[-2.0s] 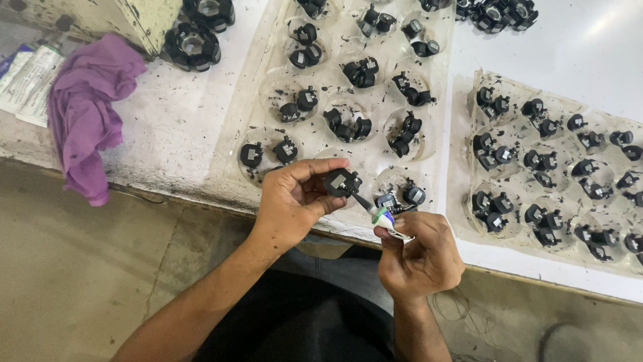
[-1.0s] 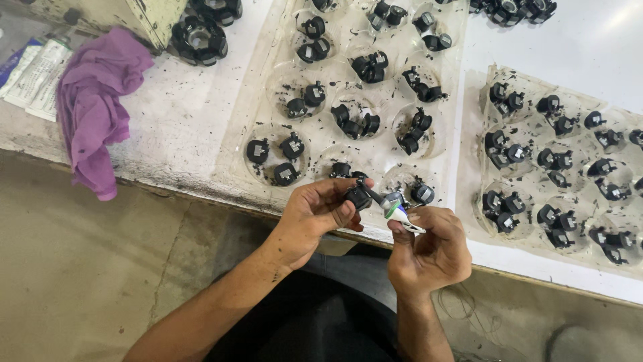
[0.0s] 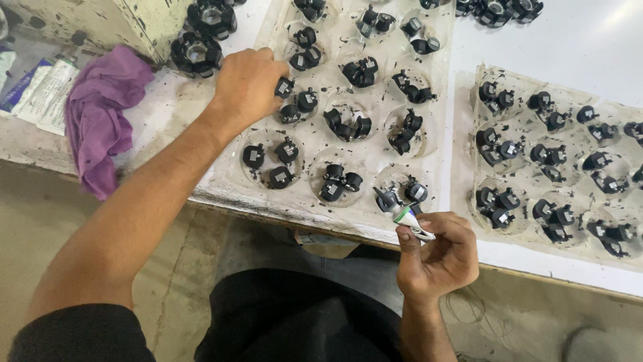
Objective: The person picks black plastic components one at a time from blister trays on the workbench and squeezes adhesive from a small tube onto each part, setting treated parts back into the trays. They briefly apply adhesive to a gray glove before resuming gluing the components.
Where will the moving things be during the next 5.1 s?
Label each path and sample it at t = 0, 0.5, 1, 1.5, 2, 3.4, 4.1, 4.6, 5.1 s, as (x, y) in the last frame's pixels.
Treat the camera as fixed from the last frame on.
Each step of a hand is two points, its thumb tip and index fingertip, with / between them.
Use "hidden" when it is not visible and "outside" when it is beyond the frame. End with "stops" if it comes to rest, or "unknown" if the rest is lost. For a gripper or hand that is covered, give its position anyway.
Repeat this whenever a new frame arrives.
small adhesive tube with nozzle: (408, 220) (403, 220) (400, 219) (409, 207) (399, 225) (386, 231) (393, 225) (393, 225) (410, 217)
round black plastic component: (289, 114) (289, 114) (288, 116) (301, 126) (326, 180) (341, 190) (354, 206) (350, 204) (335, 179)
left hand: (276, 97)/(282, 78) (292, 98)/(280, 85) (296, 113)/(278, 106) (302, 138)/(295, 109) (332, 204)/(317, 156) (344, 216)/(346, 173) (351, 221)/(355, 190) (343, 215)/(352, 192) (337, 198)/(334, 165)
right hand: (402, 224)/(431, 224) (398, 226)/(425, 225) (393, 226)/(420, 225) (402, 216)/(427, 210) (396, 233)/(426, 235) (386, 231)/(408, 238) (389, 227)/(420, 233) (387, 225)/(417, 232) (404, 218)/(431, 227)

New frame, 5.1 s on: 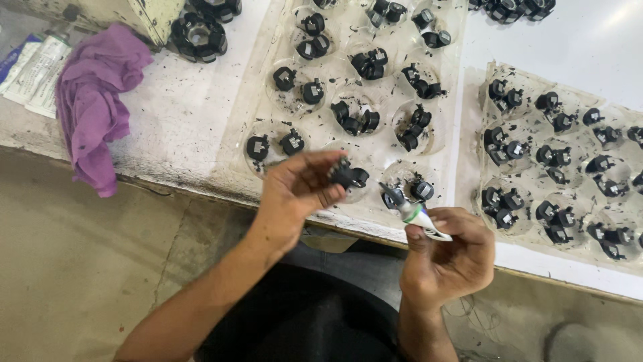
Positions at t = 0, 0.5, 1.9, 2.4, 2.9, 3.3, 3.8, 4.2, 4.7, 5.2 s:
small adhesive tube with nozzle: (419, 217) (419, 225) (325, 201) (262, 206) (174, 126) (126, 125) (138, 151) (148, 167) (150, 179) (169, 197)
round black plastic component: (342, 175) (290, 95) (289, 101) stops
gray work glove: hidden hidden hidden hidden outside (43, 95) (52, 108) (91, 124) (82, 146) (108, 160)
left hand: (343, 194)/(341, 160) (296, 110)/(274, 94) (88, 100)/(103, 83) unknown
right hand: (413, 218)/(440, 228) (411, 229)/(445, 232) (326, 209)/(346, 200) (267, 216)/(280, 201) (182, 142)/(195, 121) (127, 124)/(140, 115) (136, 146)/(146, 141) (159, 180)/(153, 155) (168, 196)/(153, 171) (181, 212)/(178, 205)

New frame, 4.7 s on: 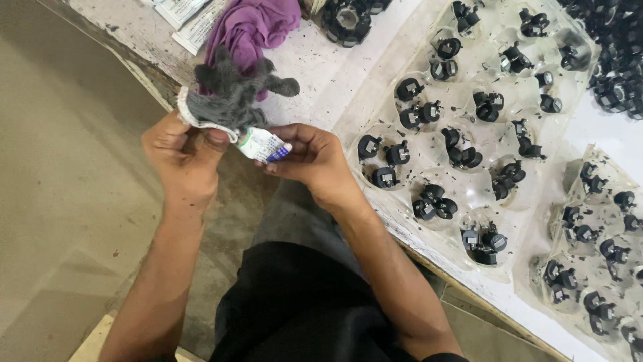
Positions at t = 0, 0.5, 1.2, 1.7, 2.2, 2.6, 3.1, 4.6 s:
small adhesive tube with nozzle: (261, 145) (272, 168) (282, 178) (288, 193) (299, 192) (309, 203) (312, 204) (322, 224)
gray work glove: (229, 96) (247, 117) (262, 128) (275, 143) (284, 148) (289, 155) (282, 144) (306, 166)
left hand: (231, 132)/(227, 120) (243, 148)/(240, 133) (256, 157)/(257, 139) (262, 171)/(265, 157) (278, 174)/(279, 155) (279, 184)/(282, 163) (277, 171)/(275, 151) (314, 201)/(304, 196)
right hand: (272, 166)/(266, 137) (276, 186)/(277, 178) (279, 178)/(271, 190) (300, 207)/(282, 216) (313, 208)/(298, 210) (312, 214)/(305, 217) (327, 232)/(347, 221) (335, 215)/(330, 205)

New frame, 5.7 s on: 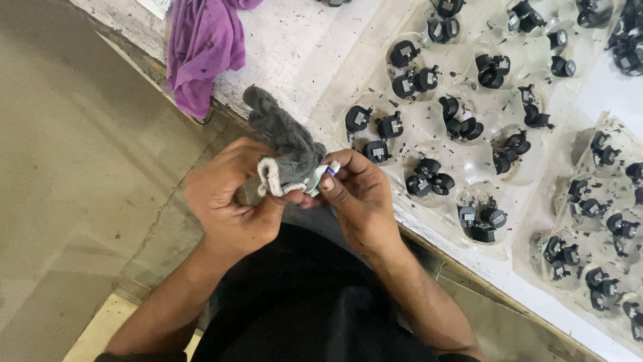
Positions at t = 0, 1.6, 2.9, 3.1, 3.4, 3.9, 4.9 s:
small adhesive tube with nozzle: (320, 176) (522, 224) (513, 236) (513, 236) (506, 220) (498, 227) (486, 228)
round black plastic component: (449, 106) (449, 106) (474, 109) (478, 109) (475, 140) (459, 180) (453, 177)
left hand: (299, 178)/(279, 172) (334, 22)/outside (429, 115)/(446, 97) (458, 109)/(476, 99) (469, 161)/(479, 124) (449, 199)/(472, 160) (441, 196)/(461, 158)
right hand: (325, 181)/(326, 167) (530, 237)/(537, 224) (517, 250)/(531, 240) (509, 245)/(527, 237) (503, 230)/(521, 224) (492, 230)/(519, 239) (478, 222)/(507, 240)

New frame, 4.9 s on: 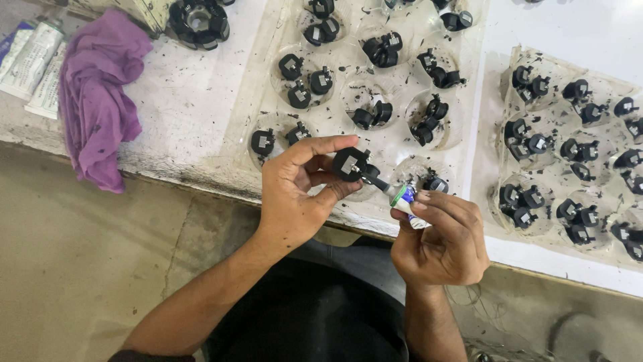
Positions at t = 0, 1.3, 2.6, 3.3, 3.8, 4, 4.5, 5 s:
small adhesive tube with nozzle: (404, 201) (407, 198) (454, 199) (444, 203) (441, 206) (453, 201) (435, 182) (425, 178)
round black plastic component: (350, 164) (358, 184) (357, 86) (352, 90) (354, 88) stops
round black plastic component: (363, 118) (363, 118) (363, 118) (363, 118) (364, 123) (362, 120) (378, 113) (375, 135)
left hand: (355, 184)/(353, 143) (349, 195)/(359, 168) (346, 92)/(363, 77) (332, 77)/(334, 78) (358, 119)/(353, 106) (360, 121)/(353, 104) (375, 131)/(369, 94) (374, 151)/(384, 111)
right hand: (398, 197)/(422, 207) (400, 199)/(427, 197) (451, 207)/(478, 206) (445, 211)/(465, 209) (441, 213)/(460, 214) (451, 212)/(477, 212) (428, 191)/(457, 193) (418, 184)/(448, 190)

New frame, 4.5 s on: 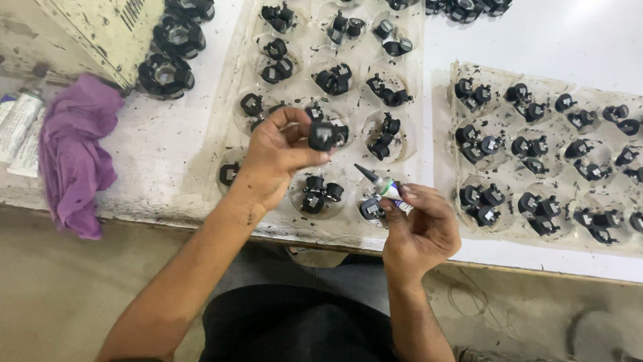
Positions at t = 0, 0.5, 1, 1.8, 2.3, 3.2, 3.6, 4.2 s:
small adhesive tube with nozzle: (391, 191) (377, 188) (371, 192) (370, 197) (367, 199) (376, 199) (377, 201) (415, 202)
round black plastic component: (321, 136) (320, 156) (319, 159) (321, 166) (322, 167) (337, 183) (333, 187) (322, 128)
left hand: (329, 152)/(318, 120) (329, 170)/(329, 134) (320, 178)/(326, 139) (332, 186)/(331, 146) (333, 187)/(332, 149) (333, 192)/(344, 171) (329, 192)/(340, 170) (329, 148)/(306, 134)
right hand: (386, 200)/(411, 199) (374, 195)/(398, 197) (365, 196)/(385, 193) (370, 198)/(384, 199) (369, 199)/(382, 200) (372, 201)/(394, 198) (379, 206)/(399, 202) (408, 210)/(440, 214)

